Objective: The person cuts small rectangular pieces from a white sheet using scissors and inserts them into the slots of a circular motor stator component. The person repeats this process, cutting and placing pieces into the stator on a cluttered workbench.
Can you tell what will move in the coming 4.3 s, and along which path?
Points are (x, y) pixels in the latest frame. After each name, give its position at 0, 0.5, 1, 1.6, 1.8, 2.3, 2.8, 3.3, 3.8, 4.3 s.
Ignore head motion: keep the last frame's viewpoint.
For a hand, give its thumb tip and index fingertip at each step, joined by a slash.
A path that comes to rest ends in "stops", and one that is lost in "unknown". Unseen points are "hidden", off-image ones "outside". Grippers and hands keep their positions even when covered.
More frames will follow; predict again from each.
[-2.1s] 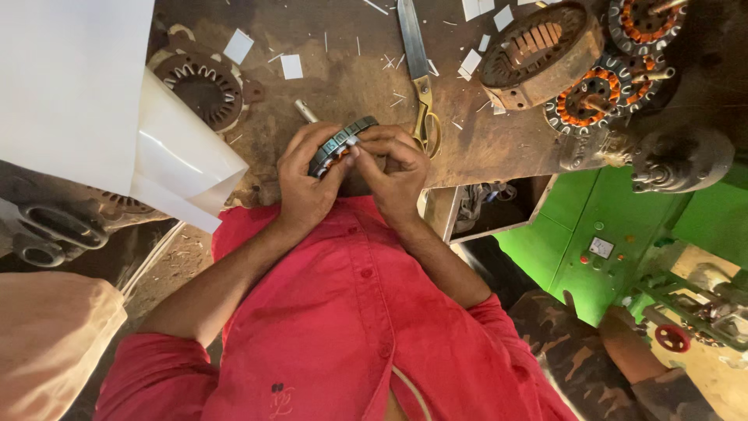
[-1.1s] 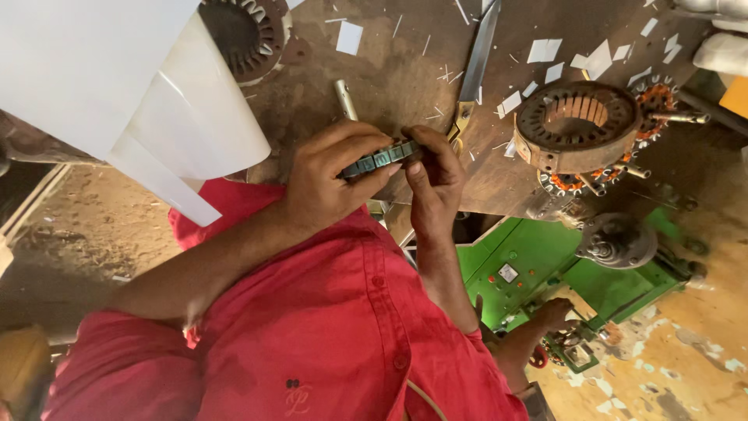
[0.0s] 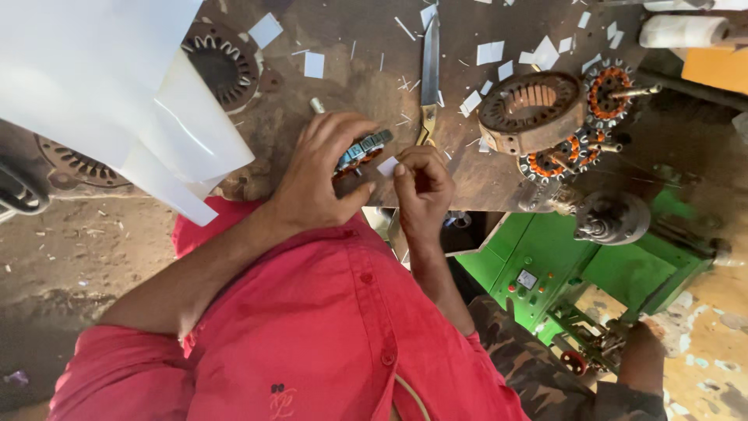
round stator with orange coils and shaft: (362, 151) (339, 159) (339, 159) (339, 159) (339, 159) (339, 159) (339, 159) (327, 159) (340, 145) (346, 145)
gold-handled scissors: (429, 105) (415, 111) (405, 155) (375, 162) (377, 160) (376, 171) (408, 118) (404, 100) stops
small white rectangular piece: (388, 166) (352, 122) (361, 104) (356, 101) (363, 101) (360, 102) (388, 120) (384, 154) (349, 147) hidden
left hand: (365, 182)/(369, 130) (360, 124)/(361, 80) (357, 107)/(360, 86) (353, 112)/(351, 92) (360, 108)/(359, 87) (359, 112)/(358, 93) (382, 122)/(393, 106) (352, 161)/(355, 124) (346, 152)/(346, 124) (357, 142)/(346, 127)
right hand: (396, 160)/(397, 164) (403, 167)/(415, 145) (405, 194)/(395, 195) (364, 221)/(380, 192) (369, 220)/(378, 188) (367, 212)/(379, 186) (407, 168)/(414, 158) (386, 162)/(394, 146) (349, 158)/(356, 153) (382, 133)/(379, 121)

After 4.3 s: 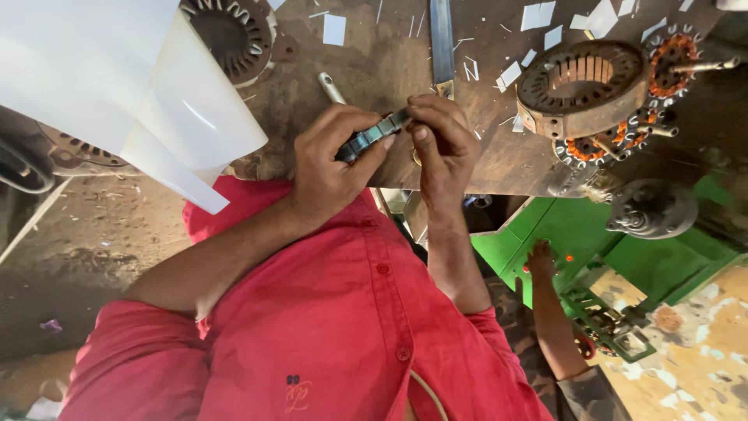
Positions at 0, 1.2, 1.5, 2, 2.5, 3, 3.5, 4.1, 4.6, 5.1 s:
round stator with orange coils and shaft: (374, 134) (368, 125) (366, 128) (365, 195) (408, 240) stops
gold-handled scissors: (443, 80) (443, 80) (443, 80) (443, 80) (443, 80) (443, 80) (497, 107) (499, 121) (385, 252) (388, 228)
small white rectangular piece: hidden hidden hidden (408, 198) (316, 255) hidden hidden hidden hidden (316, 231)
large glossy white sheet: (76, 64) (76, 64) (76, 64) (76, 64) outside (272, 136) (298, 131) (326, 106) (364, 99) (397, 107)
left hand: (388, 138)/(377, 121) (374, 134)/(363, 98) (374, 139)/(372, 114) (403, 215)/(407, 198) (315, 257)/(298, 248) (255, 212)/(275, 207) (277, 212)/(294, 211) (283, 205)/(293, 195) (313, 204)/(319, 195) (311, 236)/(303, 221)
right hand: (416, 126)/(413, 111) (387, 136)/(394, 132) (388, 143)/(399, 145) (418, 184)/(419, 179) outside (404, 182)/(391, 165) (480, 162)/(498, 142) (492, 161)/(494, 156) (414, 288)/(406, 273) (399, 256)/(403, 251)

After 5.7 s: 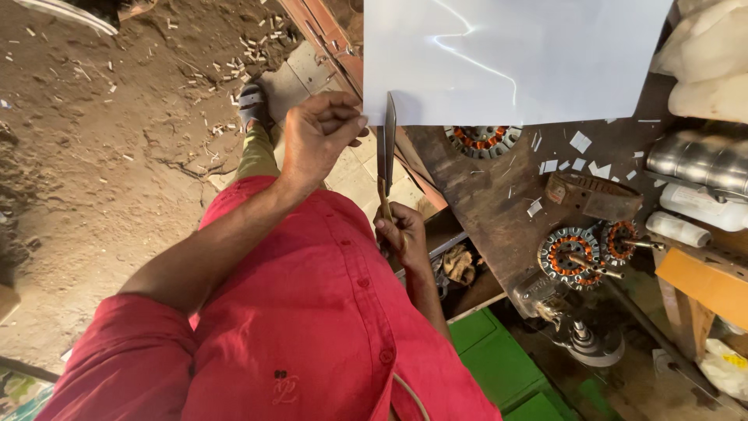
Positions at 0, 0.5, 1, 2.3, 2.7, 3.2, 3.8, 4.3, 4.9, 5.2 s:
gold-handled scissors: (385, 187) (384, 175) (385, 170) (383, 159) (380, 159) (379, 164) (382, 172) (383, 169) (386, 121) (386, 130)
large glossy white sheet: (505, 53) (508, 70) (500, 85) (492, 96) (490, 96) (494, 84) (500, 55) (510, 36) (521, 30) (526, 23)
left hand: (360, 120)/(357, 103) (371, 122)/(367, 113) (371, 122)/(367, 113) (369, 120)/(366, 113) (370, 118)/(367, 110) (370, 121)/(372, 115) (355, 130)/(354, 78) (374, 91)/(360, 93) (384, 85)/(380, 93) (394, 87)/(386, 89)
right hand: (377, 218)/(377, 223) (381, 220)/(382, 227) (380, 221)/(378, 227) (383, 221)/(376, 215) (369, 217)/(377, 218) (367, 215)/(374, 218) (371, 217)/(379, 220) (375, 216)/(381, 221) (388, 181)/(385, 181) (378, 180)/(386, 185)

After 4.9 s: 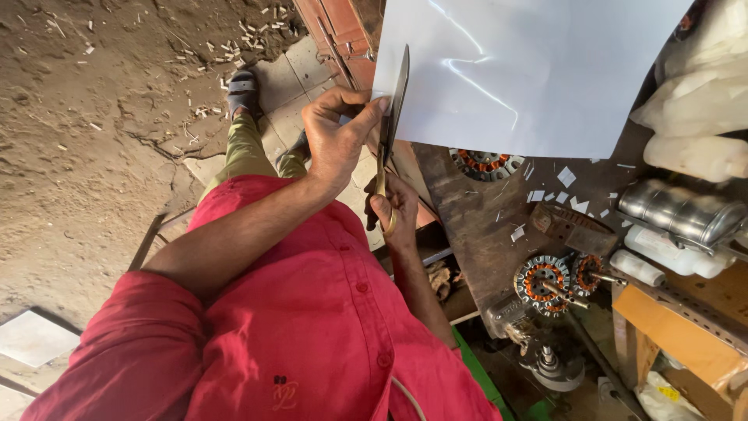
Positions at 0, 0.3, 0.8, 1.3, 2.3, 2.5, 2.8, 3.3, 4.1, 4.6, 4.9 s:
gold-handled scissors: (383, 154) (385, 160) (380, 162) (383, 147) (386, 152) (391, 131) (390, 138) (392, 140) (405, 89) (401, 96) (408, 76)
large glossy white sheet: (520, 68) (525, 62) (521, 37) (531, 33) (521, 36) (522, 44) (526, 49) (513, 51) (524, 57) (523, 70) (531, 71)
left hand: (379, 102)/(374, 109) (389, 105)/(381, 105) (385, 73)/(375, 86) (376, 73)/(368, 35) (383, 45)/(372, 6) (381, 66)/(371, 29) (383, 70)/(374, 32) (378, 27)/outside outside outside outside
right hand: (374, 197)/(369, 193) (363, 193)/(369, 197) (360, 201)/(364, 208) (375, 185)/(370, 191) (377, 189)/(371, 196) (398, 179)/(373, 176) (377, 186)/(369, 177) (395, 204)/(375, 189) (411, 158)/(382, 140) (406, 156)/(378, 141) (415, 145)/(381, 119)

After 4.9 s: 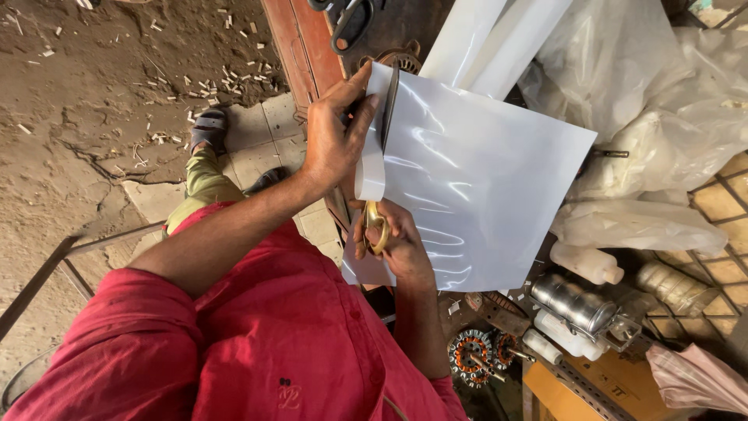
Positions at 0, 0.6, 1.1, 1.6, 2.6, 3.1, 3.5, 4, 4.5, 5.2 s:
gold-handled scissors: (378, 175) (419, 179) (454, 244) (408, 257) (343, 328) (322, 311) (345, 283) (360, 266) (384, 252) (384, 252)
small white rectangular piece: hidden hidden hidden hidden hidden hidden (245, 210) (268, 258) (291, 285) (289, 250)
large glossy white sheet: (473, 187) (498, 163) outside outside hidden hidden hidden hidden hidden hidden
long narrow white strip: (372, 158) (335, 201) outside outside (410, 261) stops
left hand: (374, 102)/(367, 63) (382, 200)/(383, 193) outside outside (360, 254)/(375, 258) (286, 228)/(310, 220) (259, 202)/(272, 201) (285, 253)/(308, 234) (296, 288)/(324, 273) (289, 250)/(293, 240)
right hand: (379, 235)/(352, 204) (406, 245)/(389, 221) (410, 290)/(406, 259) (366, 292)/(365, 263) (313, 354)/(309, 338) (310, 329)/(303, 322) (323, 310)/(319, 302) (343, 289)/(352, 283) (298, 276)/(312, 264) (309, 260)/(322, 255)

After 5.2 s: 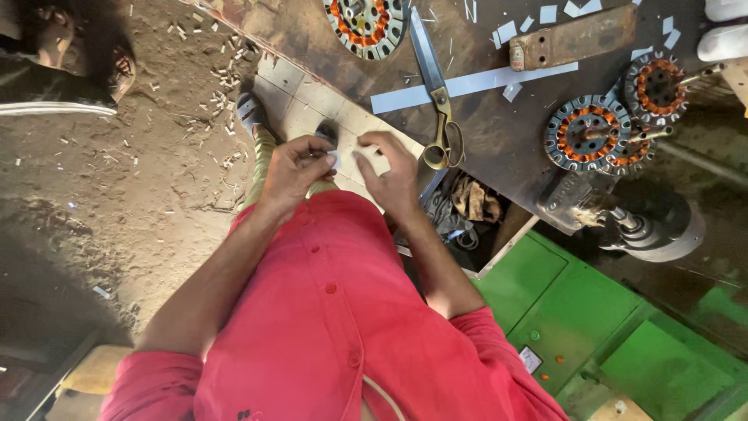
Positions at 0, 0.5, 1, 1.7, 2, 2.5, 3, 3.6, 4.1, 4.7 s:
gold-handled scissors: (439, 94) (439, 94) (424, 97) (396, 205) (383, 180) (379, 181) (396, 169) (389, 176) (390, 182) (378, 177)
small white rectangular piece: (334, 159) (360, 118) (360, 116) (358, 112) (359, 110) (359, 111) hidden hidden hidden hidden
long narrow white strip: (473, 83) (460, 83) (456, 86) (456, 90) (457, 88) (459, 85) (461, 83) (453, 88) (447, 81) (443, 82)
left hand: (332, 157)/(333, 149) (356, 118)/(358, 109) (358, 116)/(356, 108) (353, 113)/(352, 103) (354, 110)/(352, 101) (355, 109)/(355, 101) (364, 113)/(363, 106) (357, 115)/(350, 101) (352, 108)/(348, 98) (352, 107)/(347, 98)
right hand: (358, 156)/(363, 142) (378, 144)/(383, 104) (431, 152)/(437, 125) (419, 236)/(405, 240) (394, 212)/(387, 223) (374, 216)/(385, 225) (391, 203)/(395, 218) (388, 207)/(393, 221) (399, 213)/(398, 228) (383, 209)/(386, 220)

